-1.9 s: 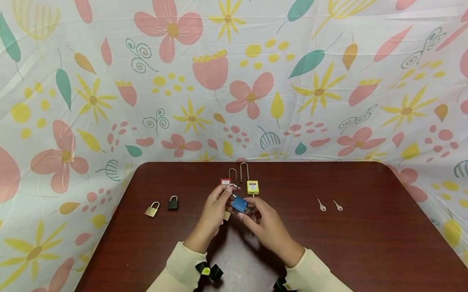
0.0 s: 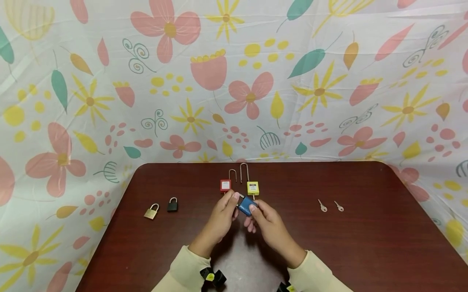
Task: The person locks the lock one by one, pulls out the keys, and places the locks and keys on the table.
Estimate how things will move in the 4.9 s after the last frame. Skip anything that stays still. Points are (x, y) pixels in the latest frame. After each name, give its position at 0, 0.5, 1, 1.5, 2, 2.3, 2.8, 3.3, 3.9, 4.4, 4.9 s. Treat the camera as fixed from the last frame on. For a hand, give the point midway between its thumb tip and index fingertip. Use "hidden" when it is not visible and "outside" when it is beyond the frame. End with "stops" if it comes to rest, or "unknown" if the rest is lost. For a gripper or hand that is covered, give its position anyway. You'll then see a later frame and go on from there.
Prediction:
blue padlock: (247, 205) (248, 203) (244, 200) (243, 200) (238, 197) (236, 194) (232, 192) (211, 190) (191, 207) (181, 219) (178, 233)
silver key: hidden hidden (249, 209) (249, 208) (247, 206) (249, 203) (256, 194) (274, 194) (295, 202) (307, 212) (315, 218)
left hand: (246, 199) (251, 198) (247, 195) (246, 195) (240, 191) (239, 190) (235, 187) (215, 184) (197, 202) (188, 216) (186, 227)
right hand: (256, 209) (256, 208) (259, 207) (259, 206) (256, 206) (258, 202) (265, 195) (285, 196) (305, 204) (318, 214) (325, 220)

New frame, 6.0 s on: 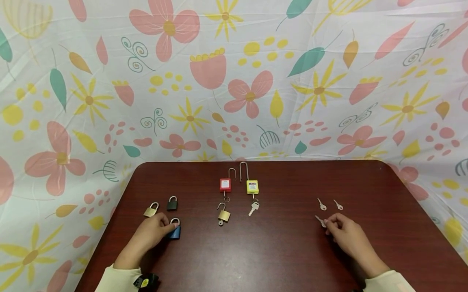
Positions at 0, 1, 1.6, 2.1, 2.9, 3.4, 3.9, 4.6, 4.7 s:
brass padlock: (224, 215) (224, 215) (225, 214) (226, 214) (228, 213) (241, 208) (248, 203) stops
left hand: (179, 226) (217, 216) (231, 217) (232, 218) (234, 218) (249, 212) (256, 207) stops
right hand: (333, 222) (334, 224) (332, 218) (319, 209) (293, 199) (267, 199) (255, 190) (261, 196) (261, 197)

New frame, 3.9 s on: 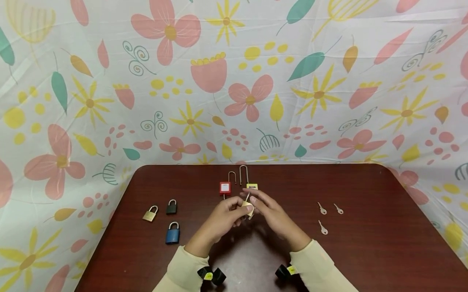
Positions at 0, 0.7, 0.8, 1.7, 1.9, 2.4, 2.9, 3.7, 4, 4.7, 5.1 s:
brass padlock: (248, 207) (249, 207) (249, 207) (251, 208) (250, 208) (250, 212) (243, 201) (243, 198) (242, 199) (238, 195) (235, 193)
small silver key: hidden hidden hidden hidden hidden (249, 224) (247, 212) (249, 207) (249, 206) (249, 203) (255, 198)
left hand: (257, 211) (259, 211) (259, 211) (261, 211) (260, 210) (259, 213) (253, 204) (252, 199) (253, 199) (248, 195) (244, 193)
right hand: (255, 194) (261, 199) (261, 200) (263, 204) (263, 205) (261, 206) (255, 207) (258, 205) (258, 205) (258, 202) (263, 196)

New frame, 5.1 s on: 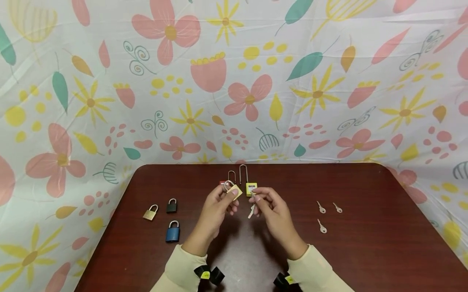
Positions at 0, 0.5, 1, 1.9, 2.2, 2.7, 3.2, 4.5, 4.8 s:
brass padlock: (234, 191) (213, 188) (188, 190) (151, 207) (148, 215) (148, 230) (147, 238) stops
small silver key: (254, 196) (271, 188) (294, 194) (333, 210) (336, 216) (343, 224) (343, 227) hidden hidden
left hand: (244, 192) (221, 189) (196, 191) (158, 207) (156, 215) (155, 232) (154, 240) stops
right hand: (263, 194) (280, 188) (304, 193) (340, 210) (344, 216) (351, 223) (353, 225) (339, 214) (319, 207)

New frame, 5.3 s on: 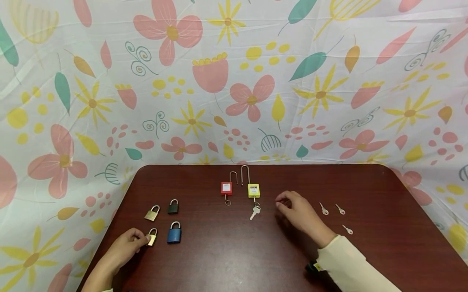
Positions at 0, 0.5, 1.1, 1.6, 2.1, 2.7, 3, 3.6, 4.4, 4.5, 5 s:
yellow long-shackle padlock: (254, 191) (254, 191) (252, 190) (252, 189) (256, 190) (260, 193) (256, 198) (250, 208) stops
silver keys on a ring: (256, 209) (256, 209) (253, 213) (253, 213) (255, 212) (259, 216) (258, 218) (255, 232) (259, 221) stops
left hand: (155, 238) (152, 235) (161, 229) (162, 229) (164, 226) (193, 209) (219, 195) (243, 189) (237, 191) (237, 191) (234, 183)
right hand: (284, 202) (268, 193) (257, 188) (256, 188) (259, 191) (262, 190) (257, 194) (251, 206) (256, 202) (255, 202) (253, 203)

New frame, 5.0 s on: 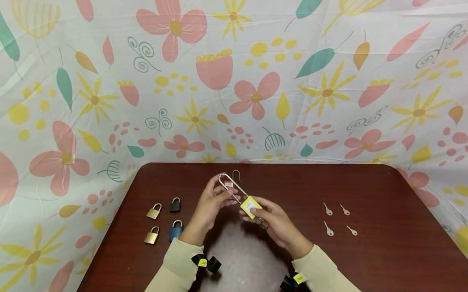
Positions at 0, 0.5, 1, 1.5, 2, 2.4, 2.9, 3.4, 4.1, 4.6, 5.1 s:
yellow long-shackle padlock: (251, 207) (250, 207) (253, 204) (248, 201) (244, 197) (242, 196) (242, 197) (241, 197) (233, 193) (233, 192) (227, 190)
silver keys on a ring: (263, 223) (262, 223) (262, 223) (261, 217) (255, 212) (251, 208) (251, 208) (250, 209) (249, 211) (251, 204) (264, 193)
left hand: (237, 182) (238, 179) (246, 184) (241, 183) (235, 180) (232, 179) (233, 180) (232, 179) (224, 176) stops
right hand: (256, 203) (256, 202) (260, 201) (262, 196) (259, 205) (257, 210) (256, 211) (255, 211) (253, 207) (257, 201) (270, 196)

